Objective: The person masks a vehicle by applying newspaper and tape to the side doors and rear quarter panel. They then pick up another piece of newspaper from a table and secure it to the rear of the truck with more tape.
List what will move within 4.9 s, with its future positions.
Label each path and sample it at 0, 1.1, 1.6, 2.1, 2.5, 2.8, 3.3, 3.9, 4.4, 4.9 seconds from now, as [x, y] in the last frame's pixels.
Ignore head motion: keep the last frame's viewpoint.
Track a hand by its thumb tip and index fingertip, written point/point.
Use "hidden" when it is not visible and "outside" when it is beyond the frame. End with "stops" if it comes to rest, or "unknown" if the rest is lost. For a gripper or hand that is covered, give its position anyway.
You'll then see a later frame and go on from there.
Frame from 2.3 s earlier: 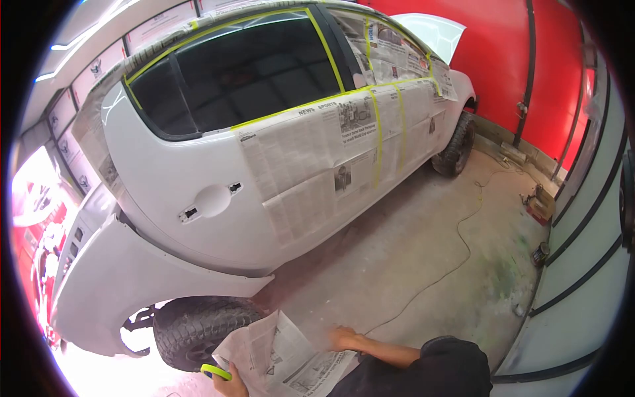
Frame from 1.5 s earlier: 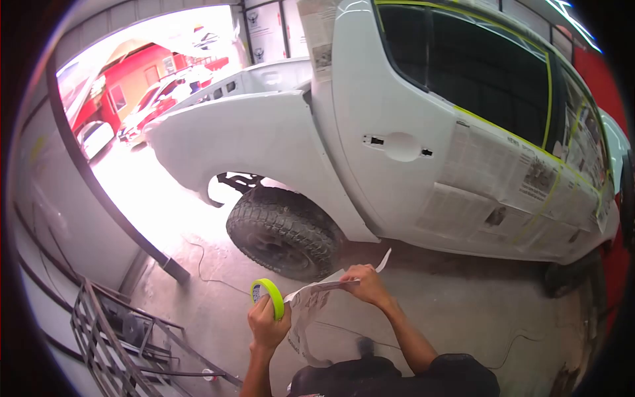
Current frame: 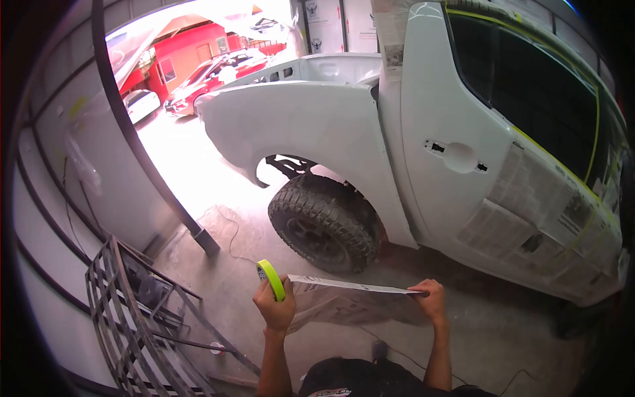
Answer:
newspaper sheet: [352, 301] [347, 286] [351, 288] [358, 290] [359, 297] [355, 300] [360, 298] [375, 290] [393, 269] [417, 247]
roll of yellow-green masking tape: [270, 280] [225, 276] [228, 279] [231, 278] [235, 279] [235, 279] [270, 278] [315, 287] [294, 286] [265, 260]
left hand: [287, 279]/[286, 278] [239, 267]/[238, 270] [243, 269]/[245, 277] [245, 269]/[246, 273] [250, 272]/[250, 274] [252, 271]/[250, 273] [291, 275]/[288, 276] [340, 295]/[330, 290] [320, 296]/[310, 282] [289, 270]/[280, 257]
right hand: [408, 294]/[410, 287] [459, 259]/[455, 258] [466, 254]/[462, 256] [478, 254]/[472, 258] [475, 251]/[468, 256] [465, 251]/[462, 254] [425, 254]/[432, 242] [386, 260]/[391, 254] [448, 201]/[453, 202] [494, 167]/[493, 169]

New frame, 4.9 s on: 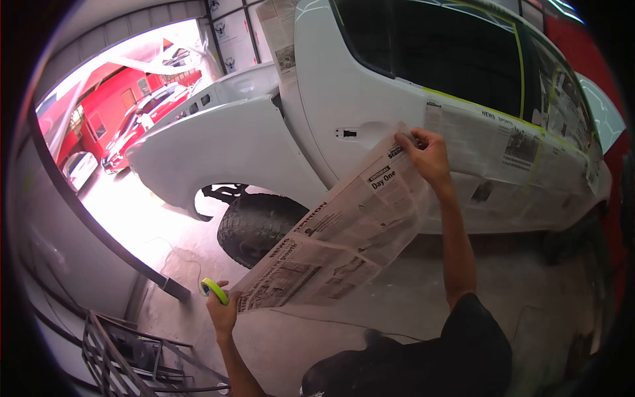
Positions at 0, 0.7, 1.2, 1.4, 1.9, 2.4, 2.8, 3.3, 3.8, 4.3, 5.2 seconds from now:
newspaper sheet: [342, 238] [339, 229] [328, 231] [323, 233] [264, 243] [198, 231] [190, 194] [192, 163] [192, 153] [201, 149] [190, 158]
roll of yellow-green masking tape: [213, 291] [183, 242] [185, 234] [187, 241] [157, 263] [128, 237] [136, 190] [153, 154] [157, 153] [158, 154] [161, 158]
left hand: [238, 294]/[226, 284] [193, 234]/[194, 233] [194, 223]/[196, 223] [194, 230]/[197, 230] [164, 252]/[165, 254] [133, 228]/[135, 229] [140, 181]/[141, 182] [160, 148]/[156, 146] [169, 148]/[160, 140] stops
right hand: [397, 135]/[399, 137] [435, 134]/[432, 134] [435, 140]/[433, 148] [423, 147]/[423, 154] [348, 160]/[349, 164] [269, 164]/[271, 166] [248, 142]/[250, 140] [233, 132]/[241, 121] [230, 134]/[231, 127] [230, 136]/[231, 126] [177, 145]/[175, 143]

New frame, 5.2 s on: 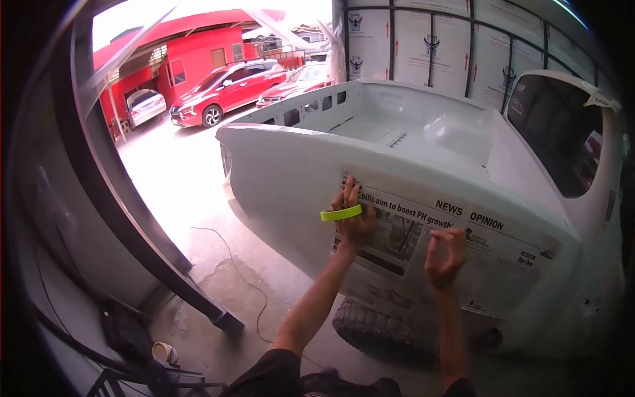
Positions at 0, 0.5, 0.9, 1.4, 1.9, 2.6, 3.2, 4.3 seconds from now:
newspaper sheet: [432, 263] [450, 254] [460, 252] [463, 249] [456, 254] [458, 255] [455, 257] [461, 239]
roll of yellow-green masking tape: [341, 213] [340, 209] [420, 218] [418, 214] [414, 210] [413, 211] [411, 214] [424, 201]
left hand: [369, 203]/[356, 184] [361, 203]/[358, 184] [436, 232]/[429, 243] [428, 233]/[420, 232] [425, 228]/[426, 215] [434, 230]/[426, 222] [435, 227]/[429, 207] [447, 214]/[440, 202]
right hand: [435, 237]/[435, 234] [424, 232]/[421, 227] [434, 224]/[428, 203] [435, 226]/[433, 207] [433, 227]/[434, 221] [435, 224]/[439, 215] [434, 221]/[438, 217] [442, 208]/[447, 199]

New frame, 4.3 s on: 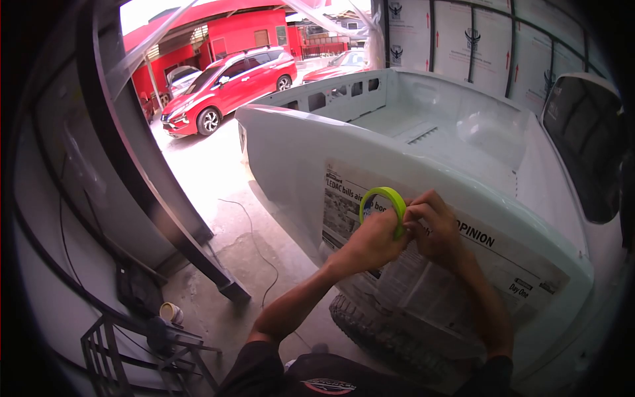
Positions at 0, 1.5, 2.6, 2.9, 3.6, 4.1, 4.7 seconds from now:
newspaper sheet: [422, 266] [533, 182] [537, 202] [532, 198] [534, 197] [531, 192] [525, 186]
roll of yellow-green masking tape: [383, 211] [492, 124] [501, 138] [505, 145] [510, 148] [502, 126] [490, 136]
left hand: [411, 231]/[408, 214] [510, 158]/[503, 130] [505, 153]/[505, 142] [496, 153]/[502, 145] [504, 154]/[509, 151] [499, 129]/[495, 127] [491, 154]/[491, 141]
right hand: [403, 224]/[408, 214] [536, 134]/[540, 132] [560, 164]/[562, 166] [576, 171]/[576, 174] [592, 191]/[594, 193] [593, 187]/[593, 189] [591, 182]/[592, 182]

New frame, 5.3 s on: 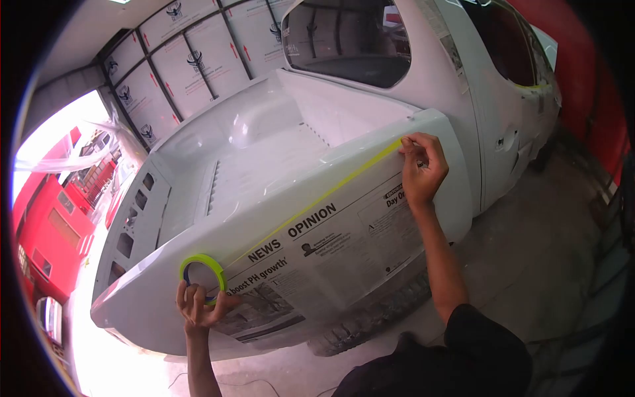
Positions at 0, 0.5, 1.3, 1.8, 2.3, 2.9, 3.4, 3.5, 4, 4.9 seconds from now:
newspaper sheet: [313, 273] [314, 268] [317, 272] [312, 273] [313, 279] [306, 283] [302, 289] [305, 281] [308, 282] [313, 282]
roll of yellow-green masking tape: [202, 280] [195, 282] [199, 284] [197, 287] [196, 291] [191, 291] [190, 295] [194, 284] stops
left hand: [236, 298]/[220, 294] [212, 292]/[207, 293] [208, 297]/[217, 300] [208, 299]/[214, 301] [204, 298]/[210, 298] [200, 304]/[208, 304] [198, 307]/[206, 306] [201, 298]/[210, 295] [203, 296]/[210, 292] [208, 296]/[212, 292]
right hand: [404, 139]/[407, 138] [416, 148]/[419, 147] [418, 145]/[419, 142] [416, 146]/[417, 143] [414, 142]/[415, 140] [422, 152]/[425, 148] [418, 154]/[422, 151] [420, 145]/[423, 142] [417, 143]/[420, 140] [415, 142]/[418, 137]

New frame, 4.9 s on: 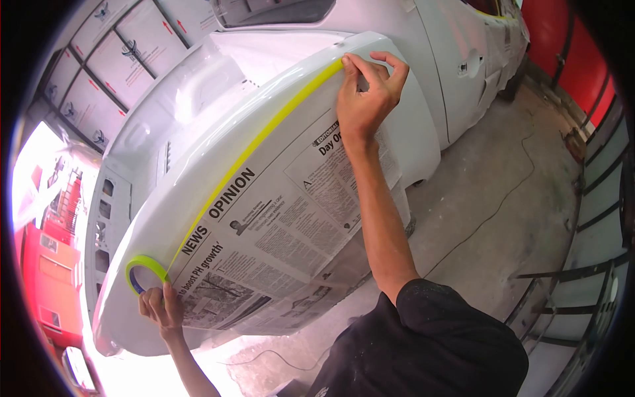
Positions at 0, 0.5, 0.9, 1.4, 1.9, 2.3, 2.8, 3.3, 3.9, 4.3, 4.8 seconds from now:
newspaper sheet: [266, 243] [267, 243] [270, 242] [272, 241] [267, 246] [266, 251] [271, 254] [272, 253] [253, 266] [253, 260] [240, 270]
roll of yellow-green masking tape: [147, 277] [147, 276] [147, 275] [147, 277] [146, 280] [146, 278] [146, 278] [144, 281] [143, 314] [136, 325] [137, 321]
left hand: [164, 285]/[163, 281] [164, 285]/[164, 281] [163, 285]/[163, 280] [165, 285]/[163, 281] [164, 289]/[165, 286] [166, 286]/[166, 284] [165, 288]/[164, 284] [166, 295]/[161, 290] [152, 322]/[142, 327] [147, 331]/[141, 321] [145, 330]/[139, 307]
right hand: [347, 60]/[349, 54] [342, 65]/[349, 53] [343, 59]/[360, 43] [324, 72]/[367, 50] [309, 82]/[358, 53] [287, 99]/[339, 63] [238, 198]/[274, 143] [209, 300]/[179, 293] [190, 311]/[165, 292] stops

